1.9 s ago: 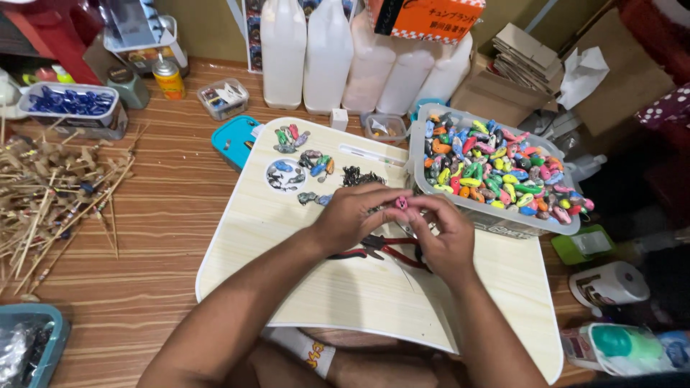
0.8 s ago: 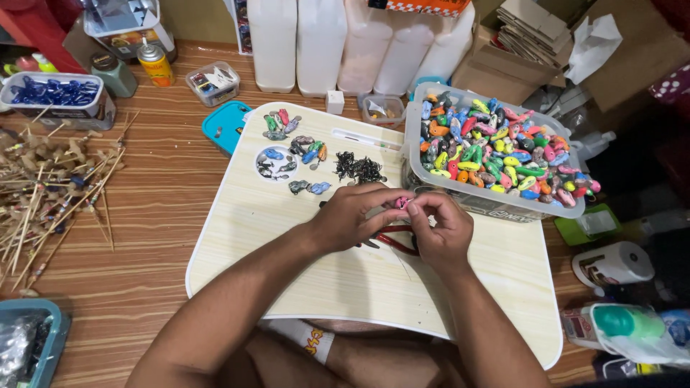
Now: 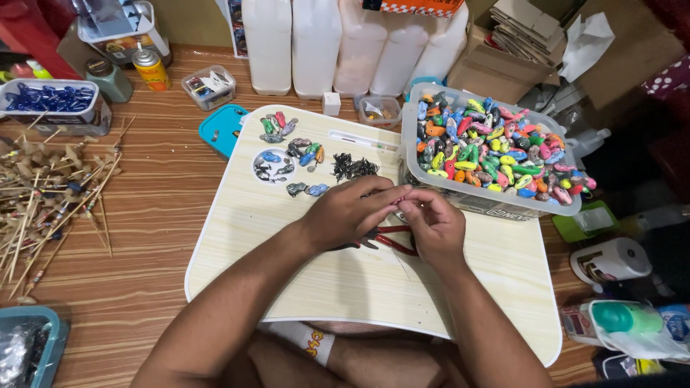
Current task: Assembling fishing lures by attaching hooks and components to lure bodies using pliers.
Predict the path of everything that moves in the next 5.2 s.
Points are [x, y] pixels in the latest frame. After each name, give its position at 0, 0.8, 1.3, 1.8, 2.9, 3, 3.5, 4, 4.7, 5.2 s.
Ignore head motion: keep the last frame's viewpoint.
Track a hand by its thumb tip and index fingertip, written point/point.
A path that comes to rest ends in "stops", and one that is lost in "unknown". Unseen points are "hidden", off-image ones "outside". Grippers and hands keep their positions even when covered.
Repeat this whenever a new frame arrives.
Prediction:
pink lure body: [399, 202] [399, 202] [400, 204] [402, 203] [403, 201] [403, 201] [397, 198] [399, 195] [391, 189] [393, 191]
left hand: [392, 208]/[409, 188] [392, 204]/[406, 191] [387, 202]/[403, 188] [391, 196]/[408, 186] [389, 202]/[397, 188] [390, 202]/[396, 187] [388, 194]/[390, 182] [391, 199]/[395, 184] [383, 186]/[385, 172] [386, 188]/[388, 174]
right hand: [401, 206]/[402, 197] [406, 211]/[413, 197] [399, 219]/[416, 207] [397, 216]/[416, 214] [406, 214]/[413, 199] [407, 213]/[413, 198] [389, 219]/[402, 188] [409, 205]/[408, 188] [396, 216]/[402, 192] [390, 216]/[402, 185]

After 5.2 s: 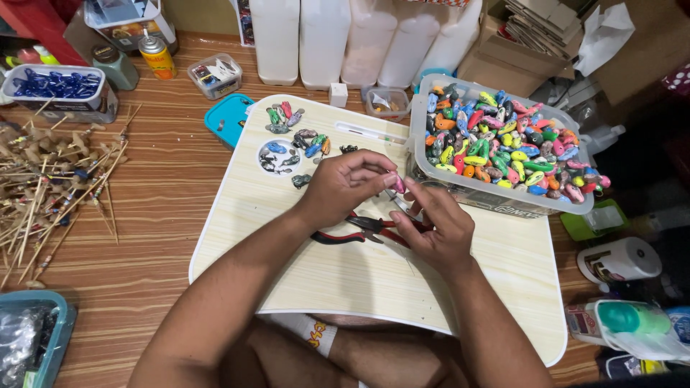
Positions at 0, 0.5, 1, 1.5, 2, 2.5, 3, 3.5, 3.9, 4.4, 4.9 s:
pink lure body: [398, 184] [392, 178] [381, 177] [381, 178] [380, 177] [380, 182] [385, 188] [384, 167] [379, 170] [380, 189] [377, 192]
red-handled needle-nose pliers: [379, 226] [379, 226] [379, 226] [379, 226] [379, 226] [379, 226] [379, 226] [380, 226] [419, 205] [415, 204] [417, 211]
left hand: [391, 181]/[393, 166] [384, 173]/[391, 159] [374, 165]/[385, 155] [364, 157]/[386, 157] [360, 154]/[387, 157] [372, 167]/[390, 158] [382, 173]/[394, 165] [385, 192]/[390, 150] [381, 187]/[390, 155] [385, 202]/[394, 178] [382, 210]/[387, 190]
right hand: [394, 209]/[407, 177] [386, 214]/[400, 178] [386, 214]/[392, 191] [381, 215]/[393, 181] [379, 215]/[389, 181] [375, 218]/[376, 190] [389, 208]/[398, 186] [400, 252]/[395, 221] [425, 218]/[417, 213] [405, 215]/[400, 214] [408, 223]/[397, 206]

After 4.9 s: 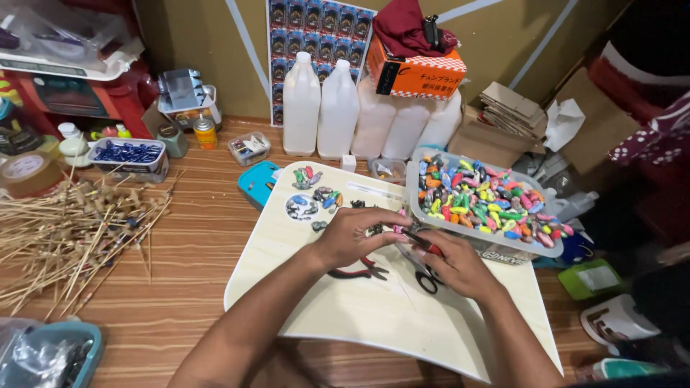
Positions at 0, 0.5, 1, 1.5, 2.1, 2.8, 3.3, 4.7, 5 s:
pink lure body: [400, 223] [404, 236] [403, 234] [406, 245] [419, 270] [409, 229] [406, 226] [384, 191] [394, 201]
red-handled needle-nose pliers: [429, 246] [436, 248] [430, 248] [432, 256] [441, 267] [448, 249] [448, 248] [385, 262] [383, 263]
left hand: [403, 238]/[408, 222] [405, 258]/[414, 237] [403, 250]/[412, 233] [403, 263]/[415, 248] [407, 281]/[423, 277] [407, 242]/[415, 229] [407, 237]/[410, 226] [384, 204]/[392, 187] [399, 211]/[404, 194]
right hand: [422, 255]/[412, 241] [431, 254]/[417, 242] [421, 253]/[410, 241] [421, 261]/[422, 263] [432, 284]/[437, 274] [445, 256]/[443, 242] [445, 253]/[449, 243] [388, 276]/[397, 261] [386, 275]/[392, 258]

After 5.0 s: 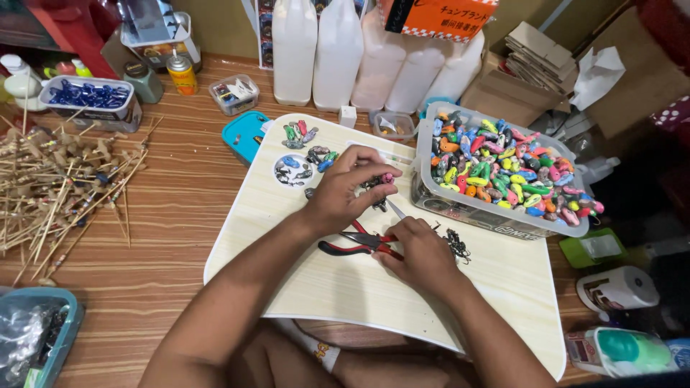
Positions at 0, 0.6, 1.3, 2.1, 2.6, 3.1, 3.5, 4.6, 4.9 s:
pink lure body: [387, 178] [401, 198] [406, 198] stops
left hand: [392, 188]/[398, 169] [402, 215]/[411, 188] [404, 211]/[414, 186] [400, 210]/[415, 186] [400, 201]/[416, 187] [398, 202]/[417, 178] [395, 194]/[407, 183] [398, 198]/[409, 187] [399, 198]/[407, 188]
right hand: [381, 256]/[388, 238] [405, 207]/[405, 201] [417, 206]/[418, 204] [421, 199]/[417, 198] [416, 207]/[421, 194] [411, 218]/[424, 206] [402, 217]/[420, 206] [409, 216]/[420, 203] [401, 212]/[411, 190]

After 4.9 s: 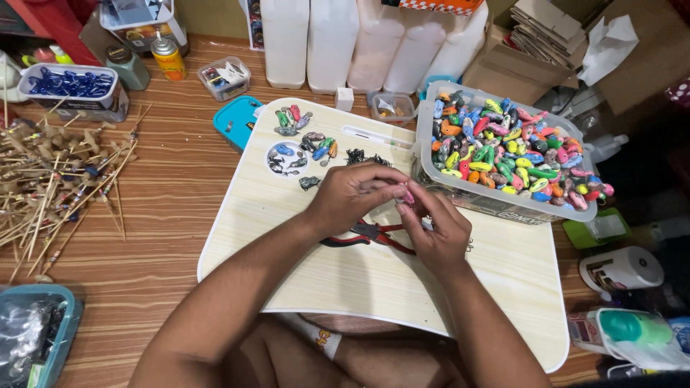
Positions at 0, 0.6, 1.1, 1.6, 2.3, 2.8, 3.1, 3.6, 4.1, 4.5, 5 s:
pink lure body: [406, 195] [398, 184] [391, 175] [381, 173] [306, 172] hidden hidden hidden hidden hidden hidden
left hand: [398, 191]/[405, 179] [391, 182]/[397, 171] [380, 167]/[392, 157] [356, 151]/[383, 154] [304, 184]/[309, 177] [292, 188]/[297, 180] [307, 197]/[314, 181] [288, 211]/[305, 185] [306, 212]/[311, 183] [296, 212]/[308, 193] [351, 185]/[353, 172]
right hand: [400, 204]/[410, 181] [397, 208]/[408, 186] [391, 211]/[398, 192] [395, 208]/[400, 194] [387, 219]/[387, 202] [388, 219]/[386, 204] [407, 214]/[402, 201] [394, 228]/[389, 212] [386, 223]/[381, 211] [397, 218]/[391, 206] [431, 218]/[424, 206]

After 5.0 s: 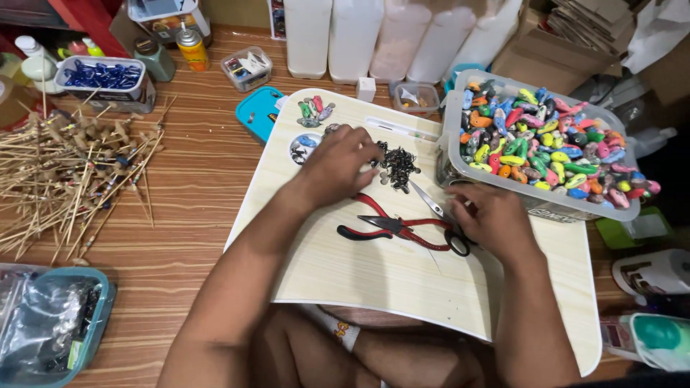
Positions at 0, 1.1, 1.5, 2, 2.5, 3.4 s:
red-handled needle-nose pliers: [401, 227] [398, 231] [392, 237] [405, 248] [419, 246] [413, 245]
red and black cutting pliers: [372, 222] [372, 222] [372, 222] [372, 222] [371, 215] [328, 122]
left hand: [373, 173]/[376, 159] [369, 197]/[361, 203] [383, 181]/[386, 170] [366, 204]/[366, 194] [356, 211]/[359, 201] [305, 97]/[306, 78]
right hand: [456, 208]/[450, 195] [408, 257]/[406, 233] [429, 230]/[422, 213] [415, 269]/[413, 246] [427, 266]/[424, 241] [396, 142]/[397, 124]

